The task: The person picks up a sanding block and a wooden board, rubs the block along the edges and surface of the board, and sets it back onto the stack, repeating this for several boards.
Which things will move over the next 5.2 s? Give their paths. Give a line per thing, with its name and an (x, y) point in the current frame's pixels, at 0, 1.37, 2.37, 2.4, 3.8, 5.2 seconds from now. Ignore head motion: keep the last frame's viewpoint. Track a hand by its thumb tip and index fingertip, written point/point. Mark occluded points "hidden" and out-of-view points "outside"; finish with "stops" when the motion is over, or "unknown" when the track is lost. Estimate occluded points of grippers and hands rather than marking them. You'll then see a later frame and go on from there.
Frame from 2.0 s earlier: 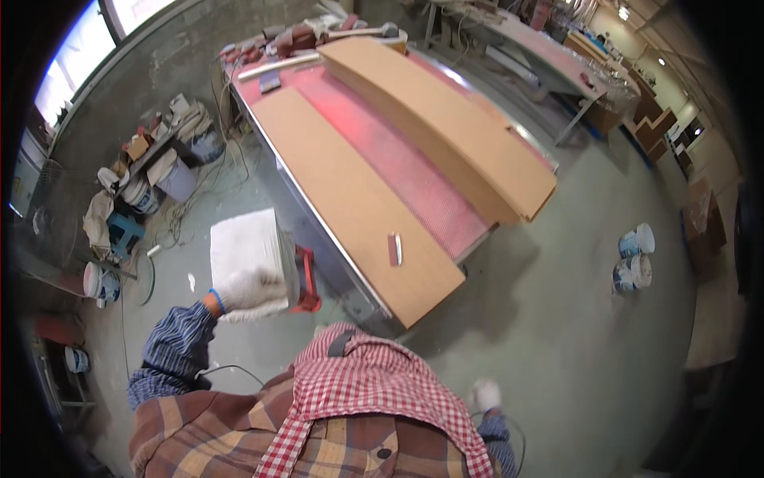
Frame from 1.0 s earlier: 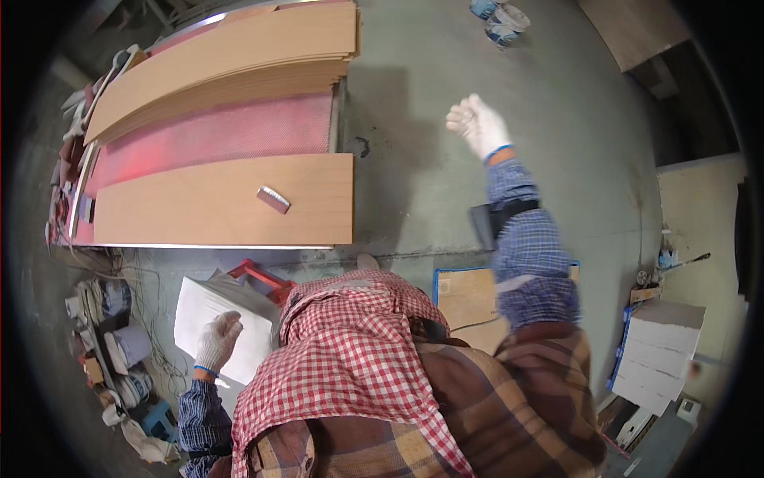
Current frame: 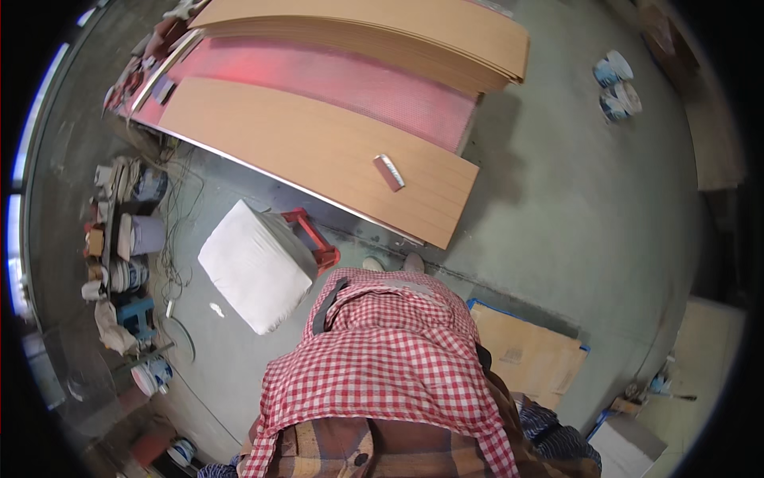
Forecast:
small reddish-brown sanding block: (389, 172) (390, 174) (448, 208) (448, 206) (453, 171) (360, 113)
left hand: (273, 366)/(271, 361) (298, 413)/(292, 409) (445, 211)/(435, 209) (447, 213)/(436, 211) (426, 187)/(406, 186) (385, 198)/(358, 210)
right hand: (470, 379)/(474, 375) (397, 196)/(406, 175) (464, 205)/(455, 201) (467, 206)/(458, 201) (459, 174)/(464, 168) (358, 117)/(360, 108)

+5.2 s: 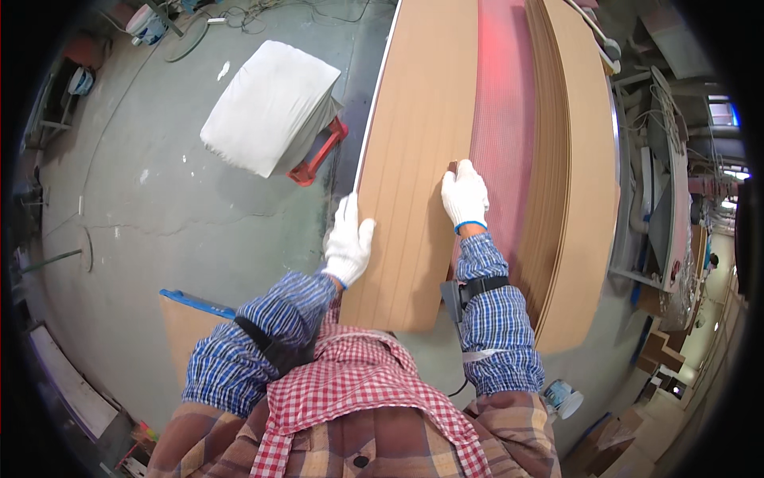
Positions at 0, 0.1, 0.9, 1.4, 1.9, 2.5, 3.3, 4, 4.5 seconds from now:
small reddish-brown sanding block: (454, 173) (462, 149) (486, 46) (473, 134) (431, 305) (419, 332) (409, 323) (448, 172) (472, 60)
left hand: (368, 223)/(349, 196) (372, 231)/(352, 202) (382, 276)/(359, 241) (376, 245)/(359, 212) (375, 212)/(355, 183) (372, 211)/(355, 185) (371, 207)/(354, 180) (378, 234)/(358, 205) (384, 264)/(363, 229)
right hand: (449, 173)/(459, 173) (457, 149)/(466, 150) (483, 41)/(489, 44) (472, 136)/(479, 137) (427, 310)/(436, 307) (420, 334)/(424, 334) (407, 327)/(413, 328) (446, 174)/(454, 174) (473, 54)/(477, 56)

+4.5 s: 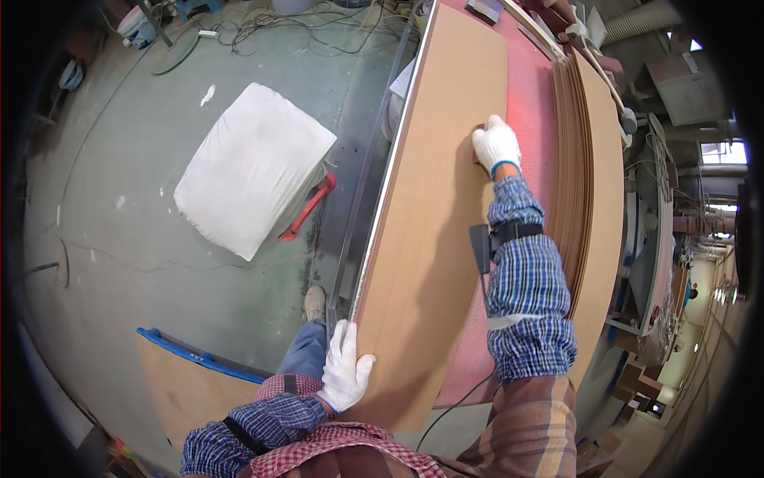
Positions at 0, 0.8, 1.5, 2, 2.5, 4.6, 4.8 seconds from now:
small reddish-brown sanding block: (480, 135) (397, 403) (405, 351) (454, 179) (469, 157) (464, 151) (458, 197)
left hand: (368, 358)/(349, 325) (374, 308)/(357, 276) (371, 312)/(353, 281) (371, 345)/(350, 312) (376, 349)/(357, 315) (384, 358)/(364, 321) (383, 354)/(361, 317)
right hand: (482, 129)/(486, 129) (395, 407)/(402, 406) (402, 355)/(408, 353) (455, 178)/(458, 179) (468, 151)/(477, 159) (465, 144)/(471, 145) (456, 195)/(464, 201)

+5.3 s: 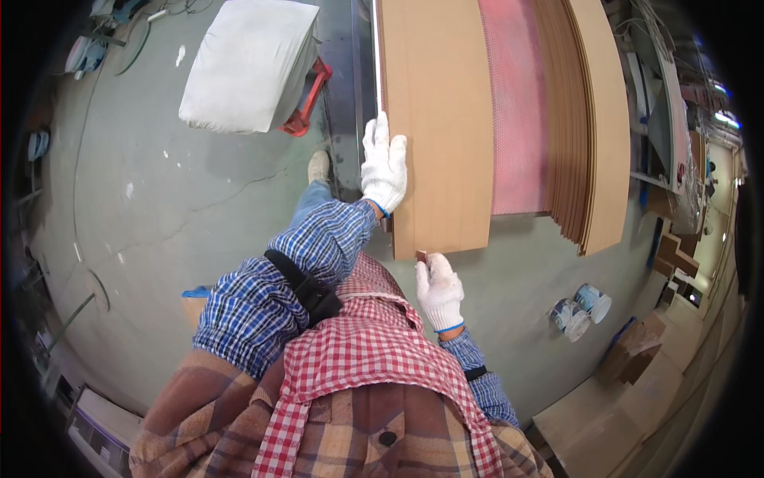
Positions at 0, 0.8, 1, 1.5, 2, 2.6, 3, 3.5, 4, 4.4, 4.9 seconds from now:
small reddish-brown sanding block: (421, 258) (416, 143) (415, 80) (417, 43) (412, 67) outside outside outside outside outside (430, 13)
left hand: (397, 146)/(386, 121) (398, 162)/(381, 128) (401, 177)/(384, 137) (374, 19)/(365, 13) outside outside outside unknown
right hand: (420, 265)/(427, 262) (415, 145)/(422, 144) (415, 79)/(422, 79) (419, 41)/(425, 42) (411, 69)/(417, 69) outside outside outside outside outside (430, 13)/(436, 15)

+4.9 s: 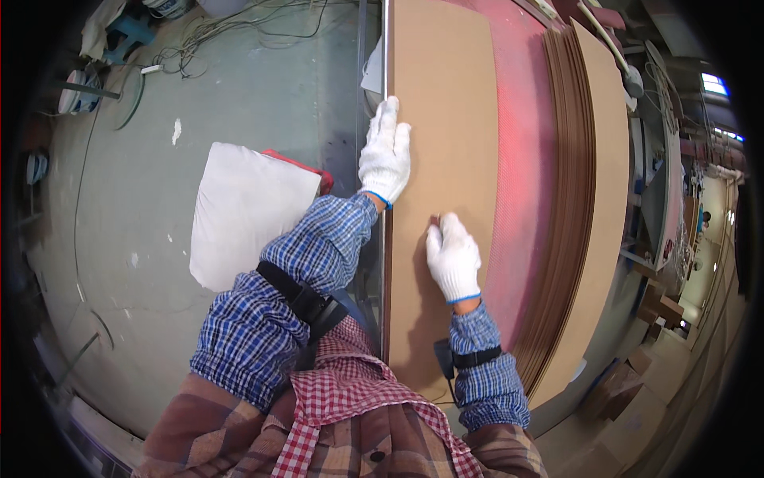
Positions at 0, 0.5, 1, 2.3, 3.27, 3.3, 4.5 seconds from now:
small reddish-brown sanding block: (434, 225) (447, 270) (450, 211) (470, 25) (466, 225) (463, 238) (481, 100)
left hand: (405, 128)/(391, 100) (403, 121)/(385, 95) (404, 126)/(388, 100) (411, 164)/(394, 133) (402, 132)/(387, 105) (401, 131)/(385, 103) (400, 148)/(385, 120)
right hand: (435, 228)/(441, 228) (446, 275)/(453, 277) (450, 214)/(456, 214) (468, 18)/(475, 22) (464, 229)/(471, 225) (462, 243)/(468, 239) (482, 101)/(486, 100)

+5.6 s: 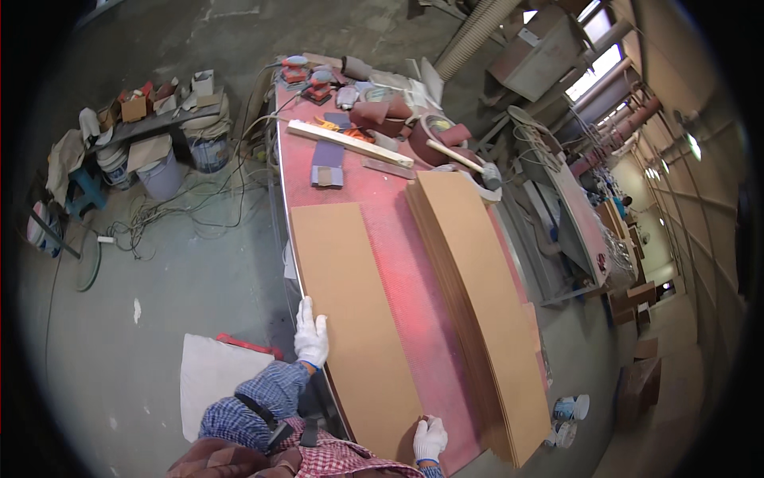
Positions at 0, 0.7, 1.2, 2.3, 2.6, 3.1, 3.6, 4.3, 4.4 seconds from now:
small reddish-brown sanding block: (424, 421) (400, 427) outside outside outside outside outside (424, 475) (423, 468)
long thin wooden board: (355, 329) (359, 349) (393, 398) (413, 434) (413, 434) hidden hidden hidden hidden
long thin wooden board: (492, 299) (492, 299) (492, 299) (493, 326) (490, 324) (356, 379) (340, 376) stops
left hand: (320, 317)/(306, 299) (340, 401)/(340, 410) (371, 418)/(375, 412) (495, 331)/(490, 338) (493, 341)/(480, 347) (409, 357)/(407, 345) (330, 340)/(304, 320) (336, 354)/(308, 333) (338, 357)/(309, 336)
right hand: (423, 420)/(427, 421) (399, 429)/(405, 429) outside outside outside outside outside outside (424, 472)/(427, 471)

